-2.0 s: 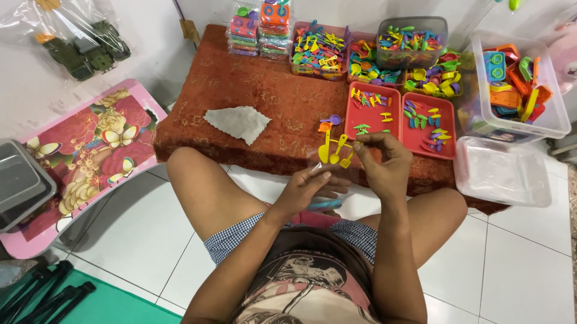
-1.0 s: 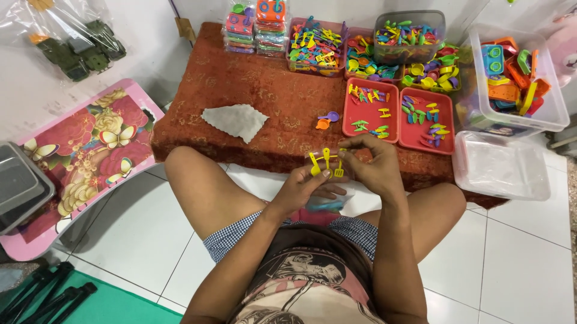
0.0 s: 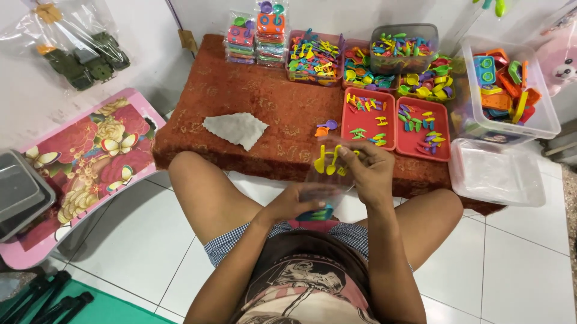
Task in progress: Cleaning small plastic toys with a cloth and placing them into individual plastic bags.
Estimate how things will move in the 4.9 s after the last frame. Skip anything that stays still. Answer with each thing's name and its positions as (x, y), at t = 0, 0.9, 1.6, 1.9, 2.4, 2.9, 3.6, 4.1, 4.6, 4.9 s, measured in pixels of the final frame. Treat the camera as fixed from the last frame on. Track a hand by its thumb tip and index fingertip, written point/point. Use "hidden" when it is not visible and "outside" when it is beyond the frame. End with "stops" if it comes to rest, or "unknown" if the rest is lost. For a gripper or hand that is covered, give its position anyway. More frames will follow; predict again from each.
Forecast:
clear plastic bag with blue toy stove: (325, 184) (324, 169) (327, 154) (328, 160) (325, 153) (314, 149) (271, 141) (276, 141) (303, 158) (310, 168)
yellow toy utensil set: (331, 162) (322, 175) (320, 175) (321, 183) (319, 192) (312, 183) (284, 170) (285, 169) (302, 189) (308, 196)
orange toy pot: (322, 132) (322, 132) (322, 132) (322, 132) (322, 132) (322, 132) (316, 130) (314, 129) (315, 118) (333, 124)
left hand: (328, 205)/(337, 188) (320, 202)/(325, 195) (318, 191)/(322, 188) (320, 198)/(326, 192) (302, 179)/(324, 180) (319, 195)/(311, 162) (278, 154)/(282, 145) (269, 154)/(284, 143) (294, 172)/(313, 166) (309, 181)/(318, 169)
right hand: (342, 150)/(343, 143) (334, 161)/(329, 153) (328, 167)/(328, 158) (322, 169)/(325, 158) (324, 171)/(325, 165) (330, 152)/(328, 150) (318, 127)/(317, 125) (315, 132)/(318, 129) (322, 119)/(310, 117) (328, 138)/(331, 132)

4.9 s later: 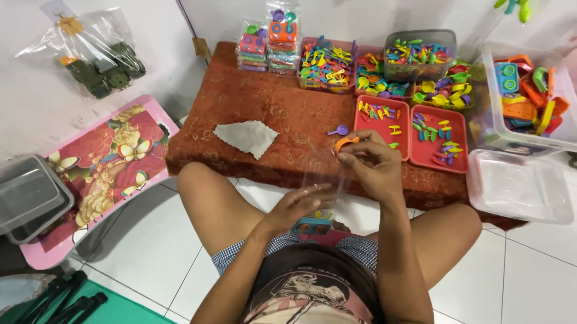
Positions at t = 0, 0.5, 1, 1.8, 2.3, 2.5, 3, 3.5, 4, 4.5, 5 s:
clear plastic bag with blue toy stove: (320, 187) (336, 190) (340, 199) (337, 205) (334, 201) (337, 199) (339, 187) (336, 181) (334, 186) (318, 171) (303, 157)
yellow toy utensil set: (317, 215) (325, 217) (331, 224) (327, 231) (329, 228) (329, 219) (332, 212) (329, 207) (331, 208) (328, 201) (323, 187)
orange toy pot: (344, 143) (364, 155) (358, 169) (341, 184) (336, 177) (338, 178) (339, 191) (330, 193) (326, 198) (312, 198) (305, 190)
left hand: (319, 201)/(328, 187) (338, 201)/(341, 196) (332, 204)/(345, 198) (332, 207)/(343, 192) (329, 205)/(344, 193) (336, 228)/(344, 206) (332, 226)/(338, 207) (331, 221)/(334, 204) (330, 221)/(334, 207) (323, 212)/(321, 202) (313, 201)/(313, 184)
right hand: (338, 157)/(342, 151) (350, 174)/(361, 157) (361, 169)/(369, 159) (359, 170)/(355, 169) (334, 187)/(339, 171) (338, 180)/(344, 166) (342, 178)/(347, 158) (336, 189)/(339, 181) (331, 190)/(334, 184) (362, 151)/(353, 153) (329, 135)/(336, 133)

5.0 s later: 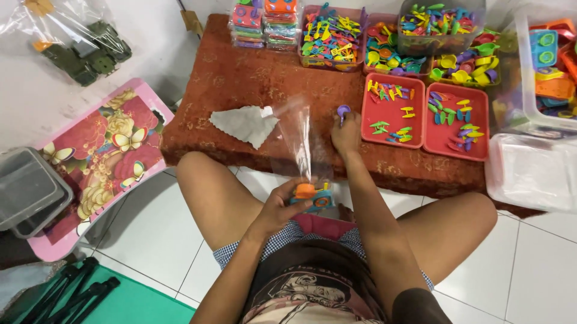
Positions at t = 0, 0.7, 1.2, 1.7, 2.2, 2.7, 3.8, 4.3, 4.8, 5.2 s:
clear plastic bag with blue toy stove: (302, 153) (323, 169) (332, 184) (336, 194) (334, 202) (334, 205) (335, 198) (339, 197) (340, 201) (339, 206)
orange toy pot: (305, 190) (323, 205) (327, 215) (327, 220) (326, 226) (326, 225) stops
purple toy frying pan: (343, 112) (347, 147) (362, 168) (357, 190) (349, 178) (349, 196) (351, 198) (373, 190) (342, 197) (342, 197)
left hand: (313, 203)/(313, 182) (332, 220)/(336, 198) (344, 229)/(338, 208) (337, 205)/(339, 187) (336, 197)/(344, 191) (337, 197)/(346, 187) (336, 194)/(342, 184) (334, 192)/(336, 186) (337, 196)/(340, 188) (337, 194)/(342, 187)
right hand: (335, 117)/(342, 114) (353, 149)/(348, 143) (364, 155)/(369, 153) (358, 170)/(363, 166) (365, 167)/(358, 143) (347, 183)/(354, 177) (355, 186)/(363, 168) (380, 167)/(391, 157) (350, 171)/(360, 165) (353, 176)/(358, 168)

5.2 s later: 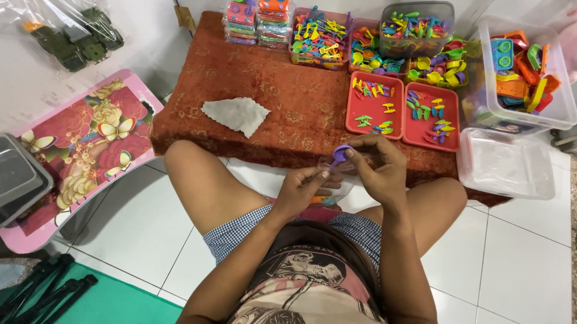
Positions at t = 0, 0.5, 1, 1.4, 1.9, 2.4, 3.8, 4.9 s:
clear plastic bag with blue toy stove: (332, 183) (331, 183) (330, 180) (331, 172) (339, 162) (320, 143) (315, 133) (335, 150)
orange toy pot: (316, 200) (317, 200) (317, 199) (322, 184) (319, 184) (316, 171) (308, 170) (318, 172)
purple toy frying pan: (341, 154) (343, 161) (340, 169) (343, 171) (327, 178) (319, 160) (319, 155) (332, 169)
left hand: (330, 172)/(334, 169) (327, 170)/(336, 172) (331, 168)/(337, 163) (340, 194)/(340, 164) (331, 191)/(332, 179) (325, 174)/(325, 163) (305, 152)/(313, 154) (318, 169)/(319, 156)
right hand: (345, 152)/(350, 145) (345, 160)/(348, 153) (341, 169)/(348, 150) (346, 161)/(350, 155) (343, 160)/(343, 156) (337, 169)/(344, 147) (327, 182)/(331, 164) (334, 172)/(338, 159)

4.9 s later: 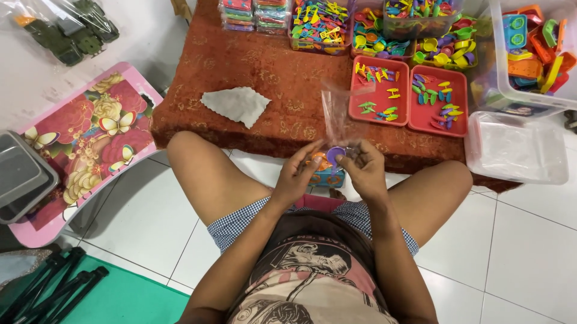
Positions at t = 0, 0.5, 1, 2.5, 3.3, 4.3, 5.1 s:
clear plastic bag with blue toy stove: (337, 137) (340, 144) (339, 143) (339, 151) (332, 142) (339, 133) (340, 129)
purple toy frying pan: (335, 157) (338, 162) (337, 165) (336, 168) (335, 164) (346, 152) (344, 157)
left hand: (320, 157)/(322, 143) (322, 159)/(326, 153) (322, 160)/(325, 154) (321, 155)/(324, 154) (319, 153)/(322, 150) (318, 157)/(324, 148) (328, 169)/(325, 148)
right hand: (337, 159)/(341, 146) (333, 153)/(339, 146) (335, 153)/(340, 138) (329, 150)/(344, 133) (331, 155)/(336, 144) (333, 159)/(341, 140) (346, 144)/(346, 139)

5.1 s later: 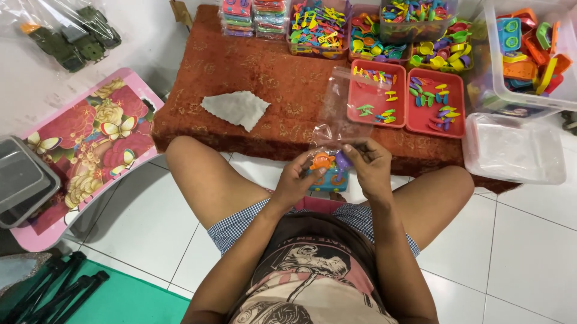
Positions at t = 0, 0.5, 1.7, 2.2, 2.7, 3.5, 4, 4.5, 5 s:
clear plastic bag with blue toy stove: (339, 133) (335, 136) (324, 151) (326, 161) (327, 158) (324, 157) (326, 167) (316, 147) (263, 80)
orange toy pot: (321, 162) (321, 165) (312, 156) (323, 163) (319, 160) (320, 158) (319, 165) (306, 142) (250, 74)
purple toy frying pan: (343, 160) (340, 167) (332, 157) (337, 164) (336, 161) (333, 162) (339, 168) (325, 140) (268, 69)
left hand: (327, 172)/(324, 151) (329, 177)/(328, 158) (322, 163)/(320, 160) (324, 158)/(331, 152) (316, 150)/(320, 146) (317, 157)/(316, 146) (323, 176)/(318, 152) (314, 155)/(306, 140) (257, 92)/(243, 85)
right hand: (345, 147)/(344, 143) (348, 145)/(348, 140) (327, 178)/(332, 149) (344, 154)/(345, 153) (349, 154)/(355, 149) (341, 161)/(345, 156) (346, 152)/(351, 146) (329, 155)/(339, 133) (314, 132)/(319, 122)

